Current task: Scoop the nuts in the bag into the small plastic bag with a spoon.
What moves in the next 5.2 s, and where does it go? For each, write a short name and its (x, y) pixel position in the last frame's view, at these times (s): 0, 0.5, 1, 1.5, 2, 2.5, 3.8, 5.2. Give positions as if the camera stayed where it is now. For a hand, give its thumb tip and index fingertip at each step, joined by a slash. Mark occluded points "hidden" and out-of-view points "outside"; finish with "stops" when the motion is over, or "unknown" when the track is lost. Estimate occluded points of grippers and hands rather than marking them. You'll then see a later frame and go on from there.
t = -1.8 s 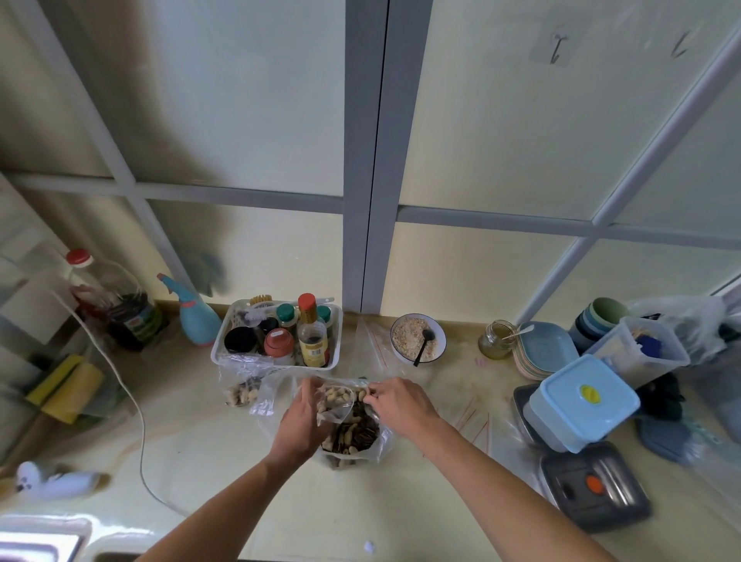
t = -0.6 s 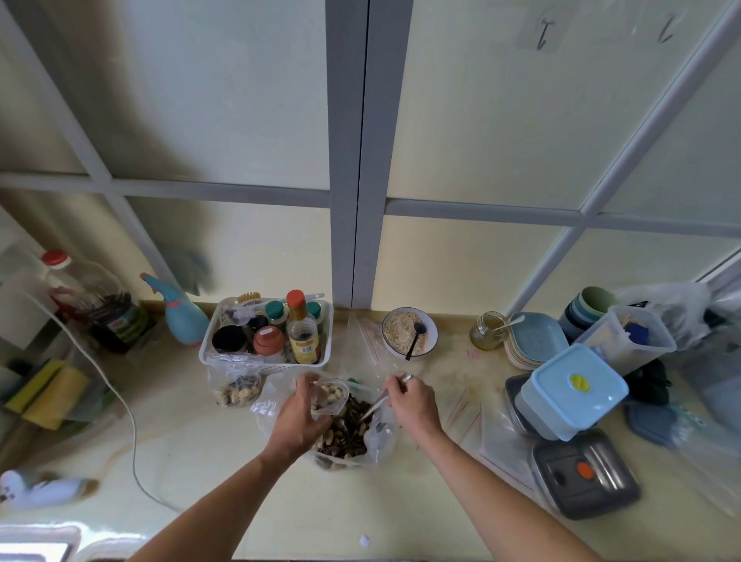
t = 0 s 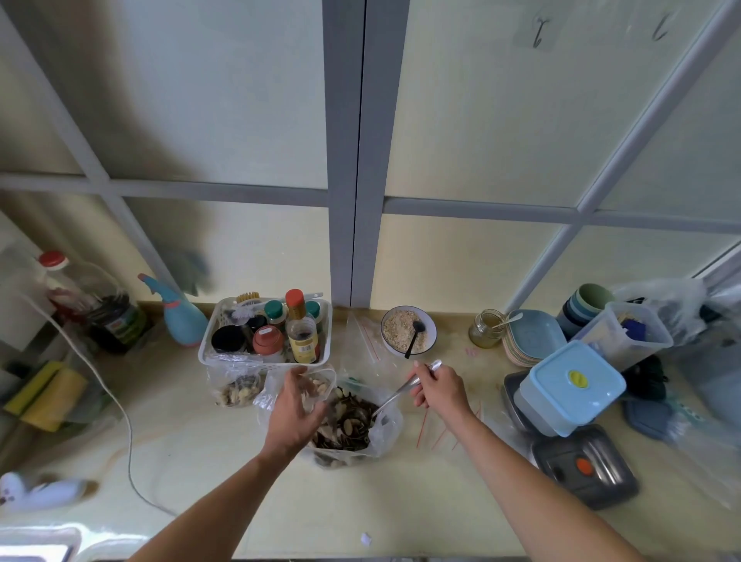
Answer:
metal spoon: (396, 395) (400, 389) (360, 383) (325, 399) (383, 376) (367, 415) (297, 410) (292, 402)
small clear zip bag: (315, 390) (330, 401) (329, 404) (319, 401) (321, 397) (314, 402) (236, 375) (235, 400)
left hand: (335, 397)/(311, 372) (331, 421)/(324, 384) (345, 419)/(331, 382) (337, 411)/(319, 381) (321, 408)/(307, 386) (324, 412)/(309, 395) (189, 358)/(188, 371) (204, 375)/(200, 378)
right hand: (418, 363)/(411, 382) (442, 340)/(425, 364) (376, 356)/(370, 369) (320, 413)/(330, 405) (418, 329)/(406, 355) (394, 373)/(393, 396) (296, 370)/(305, 380) (314, 377)/(322, 379)

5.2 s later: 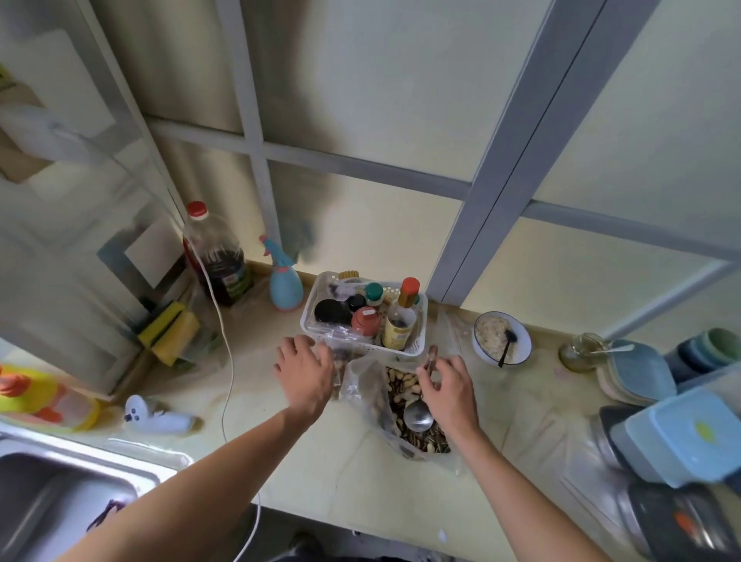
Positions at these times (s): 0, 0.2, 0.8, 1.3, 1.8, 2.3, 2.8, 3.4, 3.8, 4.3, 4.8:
metal spoon: (424, 394) (435, 396) (448, 403) (440, 400) (454, 398) (504, 403) (486, 410) stops
large plastic bag of nuts: (405, 411) (405, 411) (405, 411) (405, 411) (405, 411) (411, 413) (405, 411) (398, 416) (416, 414) stops
small clear zip bag: (333, 373) (327, 379) (310, 396) (329, 381) (333, 380) stops
small clear zip bag: (452, 336) (452, 336) (452, 336) (452, 336) (452, 336) (452, 336) (452, 336) (451, 337) (453, 344) (430, 379) (457, 384)
left hand: (316, 344)/(310, 346) (335, 339)/(332, 338) (292, 411)/(289, 430) (313, 370)/(337, 351) (384, 353)/(388, 344) (429, 420)/(440, 422) (434, 412)/(442, 416) (389, 447)/(414, 434) (423, 419)/(441, 419) (447, 397)/(435, 403) (460, 382)/(459, 401)
right hand: (421, 368)/(425, 372) (434, 363)/(438, 375) (443, 366)/(445, 378) (433, 362)/(440, 379) (467, 373)/(468, 391) (495, 411)/(500, 422) (514, 365)/(510, 375) (457, 364)/(444, 363) (469, 336)/(480, 329) (432, 418)/(435, 410) (455, 403)/(475, 410)

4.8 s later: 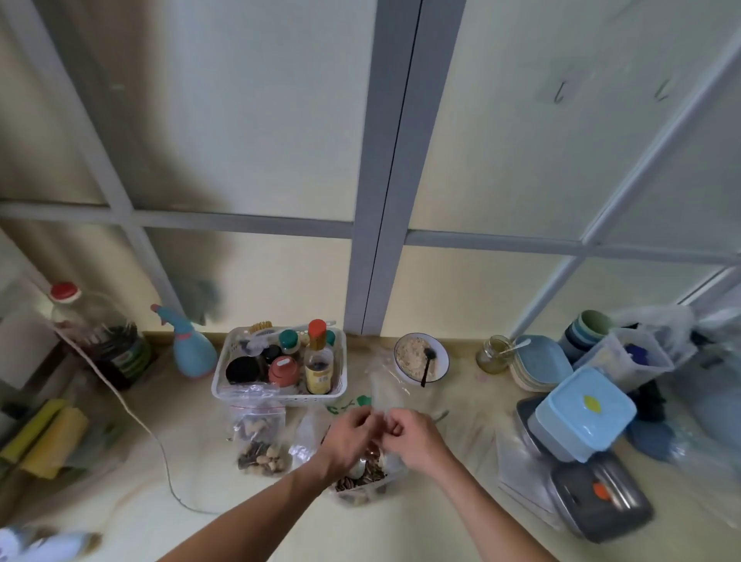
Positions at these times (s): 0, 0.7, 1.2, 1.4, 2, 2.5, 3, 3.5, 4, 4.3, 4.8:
metal spoon: (399, 444) (399, 444) (399, 444) (399, 444) (399, 444) (399, 444) (399, 444) (406, 439) (388, 411) (409, 396) (418, 374)
large plastic bag of nuts: (357, 461) (357, 461) (357, 461) (357, 461) (357, 461) (357, 461) (357, 461) (357, 461) (349, 456) (355, 441) (375, 429)
small clear zip bag: (380, 415) (376, 406) (365, 389) (381, 410) (384, 398) (371, 431) (360, 449) (379, 476) (346, 447) (327, 423) (325, 406)
left hand: (377, 414)/(379, 434) (376, 413)/(378, 436) (376, 394)/(385, 421) (375, 404)/(377, 431) (399, 423)/(389, 411) (388, 438)/(362, 391) (369, 453)/(352, 442) (387, 481)/(374, 497) (351, 451)/(333, 446) (325, 437)/(316, 432) (335, 427)/(320, 420)
right hand: (377, 436)/(395, 438) (383, 393)/(394, 397) (389, 387)/(375, 395) (399, 405)/(385, 400) (380, 387)/(367, 401) (371, 415)/(366, 427) (425, 380)/(425, 390) (432, 426)/(435, 427) (372, 410)/(372, 426) (401, 380)/(409, 394) (406, 367)/(423, 386)

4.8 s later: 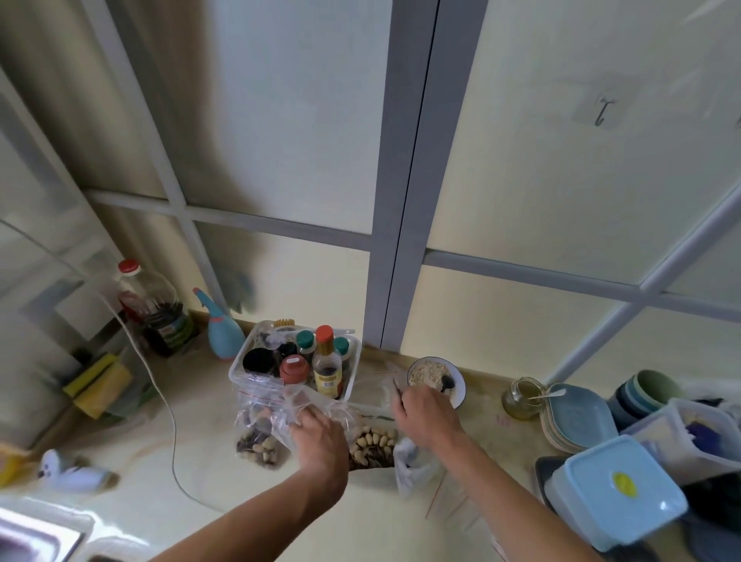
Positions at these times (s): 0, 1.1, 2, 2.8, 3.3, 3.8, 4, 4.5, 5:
metal spoon: (398, 400) (374, 434) (359, 436) (385, 424) (395, 439) (359, 434) (351, 441) (347, 452) (331, 472)
large plastic bag of nuts: (361, 446) (331, 461) (327, 458) (334, 475) stops
small clear zip bag: (318, 411) (329, 492) (342, 471) (337, 471) (348, 465) (347, 447) (344, 447) (340, 452) (337, 454)
left hand: (317, 434)/(308, 423) (313, 496)/(309, 489) (325, 491)/(333, 443) (323, 493)/(323, 454) (339, 470)/(336, 446) (363, 453)/(344, 423) (364, 446)/(340, 418) (356, 445)/(329, 416) (355, 458)/(330, 426)
right hand: (400, 390)/(412, 415) (376, 419)/(381, 433) (366, 433)/(359, 440) (410, 401)/(401, 410) (411, 404)/(399, 419) (363, 405)/(363, 419) (355, 413)/(344, 419) (361, 416)/(355, 427) (357, 429)/(347, 430)

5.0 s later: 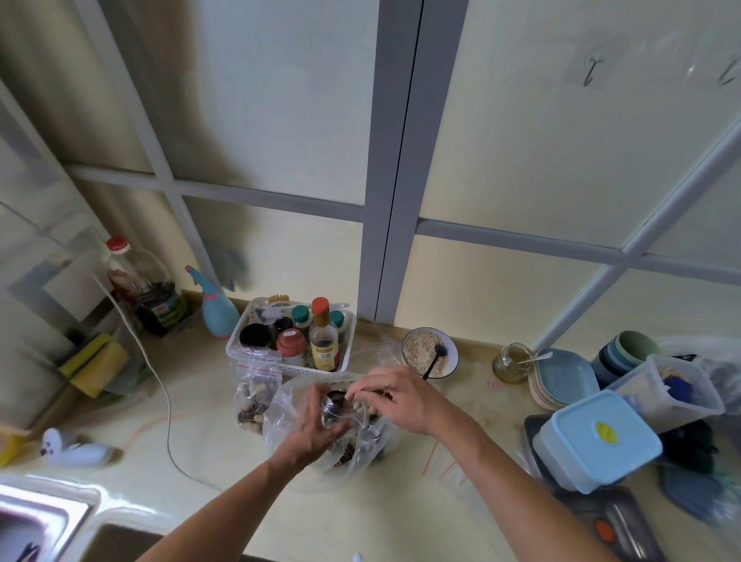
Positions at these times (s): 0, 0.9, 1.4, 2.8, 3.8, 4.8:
metal spoon: (344, 400) (366, 403) (358, 429) (379, 399) (408, 377) (371, 394)
large plastic bag of nuts: (333, 438) (332, 433) (332, 423) (355, 425) stops
small clear zip bag: (337, 418) (308, 404) (319, 390) (340, 402) (353, 437) (352, 425)
left hand: (355, 420)/(329, 394) (313, 398)/(303, 382) (324, 385)/(327, 367) (354, 412)/(344, 390) (362, 433)/(343, 397) (365, 418)/(348, 380)
right hand: (357, 390)/(347, 392) (372, 379)/(382, 409) (364, 400)/(367, 417) (381, 394)/(381, 416) (439, 353)/(424, 370) (366, 380)/(372, 401)

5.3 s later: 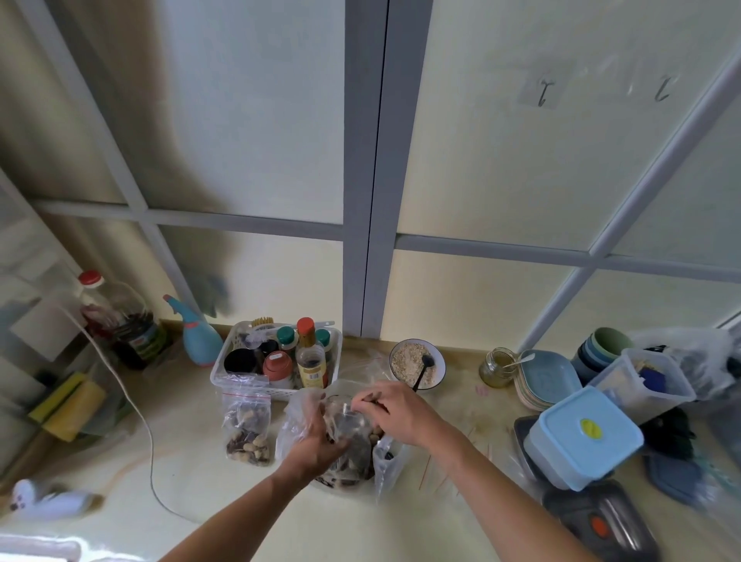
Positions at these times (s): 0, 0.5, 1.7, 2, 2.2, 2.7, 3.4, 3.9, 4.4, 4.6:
metal spoon: (353, 410) (381, 387) (356, 424) (355, 421) (358, 412) (404, 386) (393, 390) (361, 409) (365, 401) (364, 395)
small clear zip bag: (344, 436) (344, 433) (337, 449) (336, 446) (338, 445) (353, 435) stops
left hand: (354, 436)/(321, 393) (340, 439)/(339, 416) (338, 445)/(331, 435) (337, 438)/(330, 430) (338, 436)/(333, 438) (362, 432)/(347, 418) (363, 430)/(348, 409) (357, 428)/(349, 406) (354, 424)/(338, 400) (350, 425)/(338, 409)
right hand: (360, 397)/(364, 414) (389, 357)/(393, 387) (360, 417)/(353, 424) (362, 414)/(351, 419) (369, 404)/(358, 410) (427, 364)/(413, 379) (411, 360)/(399, 384) (354, 407)/(349, 410) (369, 396)/(363, 405) (374, 377)/(369, 392)

